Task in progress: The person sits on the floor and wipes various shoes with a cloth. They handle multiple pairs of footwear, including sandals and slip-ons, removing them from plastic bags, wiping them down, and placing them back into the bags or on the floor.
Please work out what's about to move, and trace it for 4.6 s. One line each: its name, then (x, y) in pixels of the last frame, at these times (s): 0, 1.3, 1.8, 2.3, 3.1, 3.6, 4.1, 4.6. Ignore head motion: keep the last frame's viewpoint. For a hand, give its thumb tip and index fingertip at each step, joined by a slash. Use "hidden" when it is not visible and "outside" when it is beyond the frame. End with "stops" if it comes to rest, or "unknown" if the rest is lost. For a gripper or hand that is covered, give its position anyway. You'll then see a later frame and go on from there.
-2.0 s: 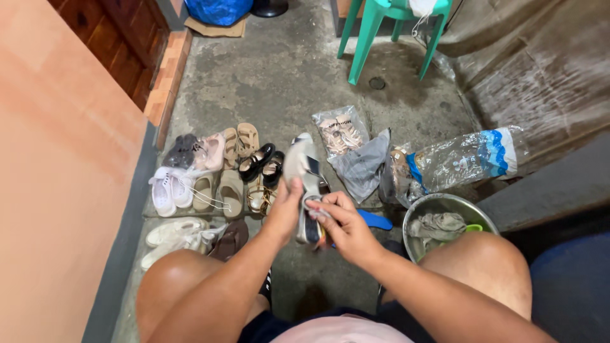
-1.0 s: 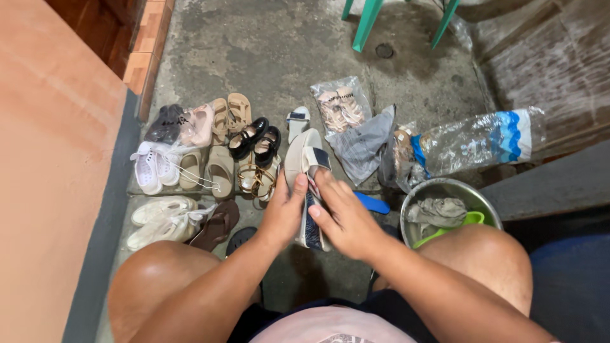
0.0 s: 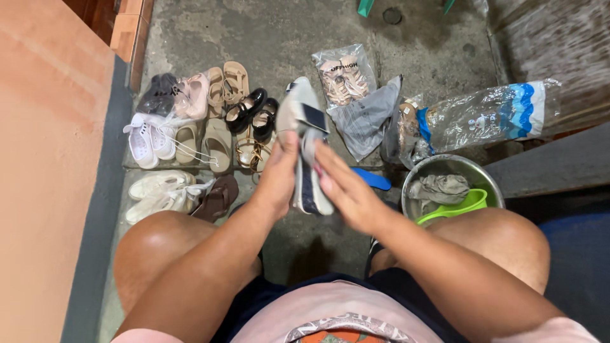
white wedge sandal with navy strap: (305, 148) (311, 143) (298, 137) (300, 133) (331, 155) (324, 158) (271, 169) (326, 143)
gray cloth with colorful print: (312, 148) (321, 178) (310, 211) (313, 191) (363, 179) (333, 136) (332, 189) (344, 160)
left hand: (286, 135)/(300, 124) (280, 128)/(320, 134) (269, 125)/(307, 131) (273, 122)/(311, 131) (352, 164)/(329, 119) (337, 167)/(324, 115) (322, 155)/(320, 109) (322, 160)/(325, 116)
right hand: (323, 183)/(315, 151) (333, 167)/(316, 135) (313, 182)/(303, 164) (313, 165)/(304, 147) (375, 118)/(380, 100) (343, 132)/(337, 121) (340, 149)/(334, 133) (365, 129)/(364, 126)

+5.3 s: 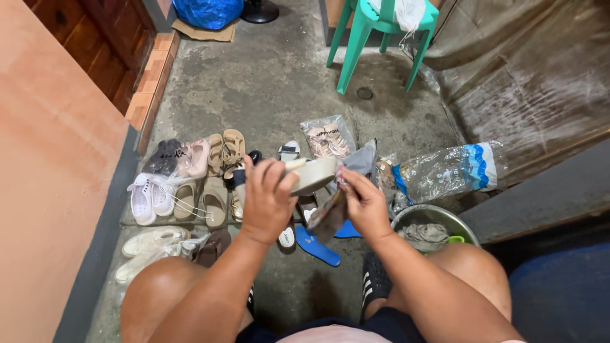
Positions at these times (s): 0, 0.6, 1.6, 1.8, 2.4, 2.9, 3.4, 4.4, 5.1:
white wedge sandal with navy strap: (297, 177) (289, 171) (301, 204) (298, 205) (289, 196) (274, 190) (280, 188) (301, 211) (294, 222)
gray cloth with colorful print: (330, 212) (332, 199) (320, 253) (310, 208) (312, 245) (305, 221) (310, 221) (325, 227) (358, 221)
left hand: (295, 193)/(297, 174) (297, 191)/(263, 159) (286, 179)/(311, 188) (283, 181)/(308, 189) (270, 170)/(297, 179) (244, 173)/(272, 166) (250, 170)/(278, 165) (300, 205)/(290, 174) (295, 218)/(285, 215)
right hand: (345, 181)/(341, 164) (351, 176)/(353, 158) (315, 201)/(313, 189) (316, 216)/(307, 205) (312, 216)/(300, 205) (319, 215)/(316, 203) (317, 220)/(315, 213) (336, 167)/(335, 158) (346, 201)/(346, 200)

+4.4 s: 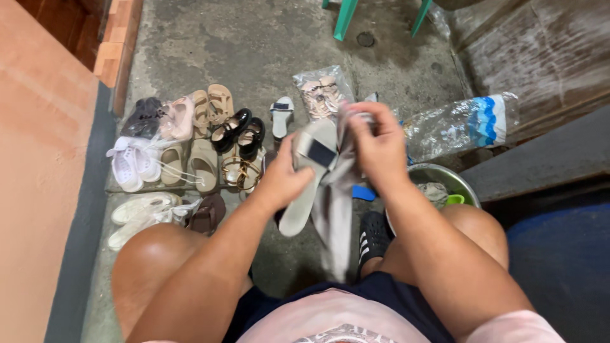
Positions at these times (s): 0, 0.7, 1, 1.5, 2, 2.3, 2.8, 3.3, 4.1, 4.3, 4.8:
white wedge sandal with navy strap: (309, 175) (300, 184) (308, 156) (310, 128) (306, 120) stops
gray cloth with colorful print: (338, 195) (371, 191) (360, 200) (361, 180) (361, 166) (342, 201) (344, 204) (340, 206) (334, 209) stops
clear plastic bag with blue wave print: (457, 129) (457, 129) (457, 129) (457, 129) (457, 129) (457, 129) (457, 129) (462, 121) (473, 99) (400, 118) (278, 165)
left hand: (308, 169)/(297, 134) (301, 181)/(290, 177) (309, 155)/(310, 154) (309, 131)/(302, 127) (348, 208)/(354, 189) (333, 193)/(335, 171) (342, 206)/(340, 182) (450, 154)/(457, 126) (424, 106)/(415, 97) (359, 98)/(340, 83) (277, 159)/(268, 142)
right hand: (350, 127)/(349, 116) (357, 164)/(357, 163) (353, 180)/(353, 172) (340, 164)/(345, 155) (358, 142)/(362, 132) (339, 182)/(340, 181) (344, 191)/(345, 197) (471, 130)/(489, 125) (453, 95)/(463, 85) (366, 116)/(372, 115) (298, 151)/(299, 145)

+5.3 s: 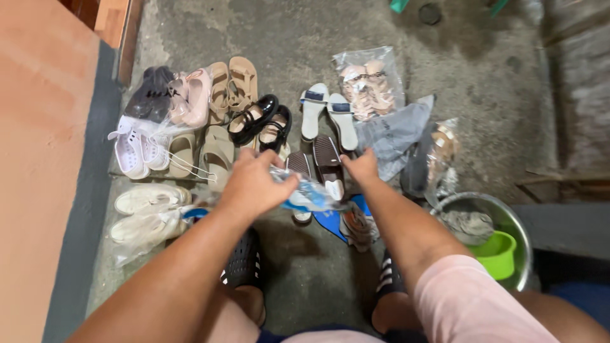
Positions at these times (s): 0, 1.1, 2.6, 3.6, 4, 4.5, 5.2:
white wedge sandal with navy strap: (342, 121) (437, 273) (357, 285) (380, 180) (386, 175) (384, 125) (360, 107)
clear plastic bag with blue wave print: (295, 193) (278, 244) (281, 323) (422, 287) (389, 215) (372, 139) (347, 117)
left hand: (297, 179)/(277, 165) (306, 209)/(320, 191) (347, 232)/(351, 216) (376, 259)/(393, 247) (354, 232)/(360, 222) (335, 191)/(343, 172) (335, 180)/(331, 174)
right hand: (341, 157)/(365, 148) (479, 259)/(472, 248) (358, 261)/(358, 269) (394, 206)/(387, 203) (376, 195)/(379, 194) (374, 157)/(371, 157) (358, 155)/(359, 151)

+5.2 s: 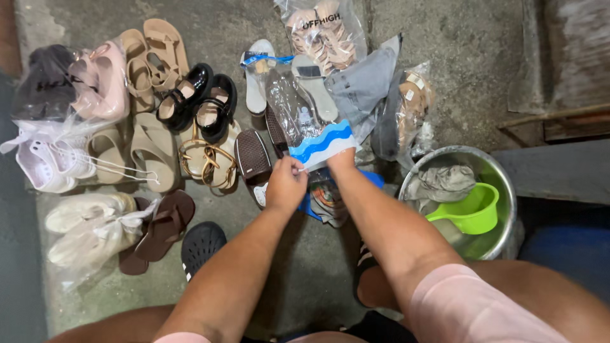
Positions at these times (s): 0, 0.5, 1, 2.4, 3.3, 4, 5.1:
white wedge sandal with navy strap: (315, 88) (300, 89) (300, 89) (300, 89) hidden hidden hidden
white wedge sandal with navy strap: (257, 77) (263, 76) (252, 79) (324, 158) (330, 102) hidden hidden
clear plastic bag with blue wave print: (300, 110) (299, 111) (298, 111) (288, 102) (285, 104) (313, 148) (324, 233)
left hand: (305, 172)/(299, 167) (272, 117)/(255, 109) (260, 108)/(239, 98) (293, 148)/(286, 141) (303, 66)/(301, 58) (329, 127)/(325, 120) (281, 215)/(272, 193)
right hand: (326, 134)/(327, 128) (321, 171)/(320, 166) (302, 167)/(300, 163) (331, 180)/(341, 163) (342, 106)/(338, 107) (301, 119)/(286, 113) (357, 209)/(362, 195)

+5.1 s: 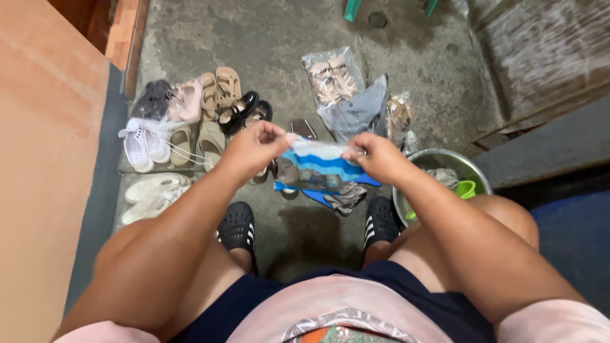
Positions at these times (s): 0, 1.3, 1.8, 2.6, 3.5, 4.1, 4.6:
clear plastic bag with blue wave print: (319, 169) (329, 189) (320, 193) (330, 205) (306, 207) (308, 210) (314, 212)
left hand: (289, 142)/(284, 131) (305, 187)/(300, 178) (299, 182)/(302, 172) (309, 196)/(314, 170) (306, 188)/(301, 182) (308, 190)/(303, 188) (310, 199)/(308, 195)
right hand: (344, 156)/(348, 149) (336, 166)/(336, 174) (334, 177)/(341, 184) (333, 172)/(336, 185) (313, 194)/(318, 178) (316, 190)/(321, 188) (320, 199)/(323, 192)

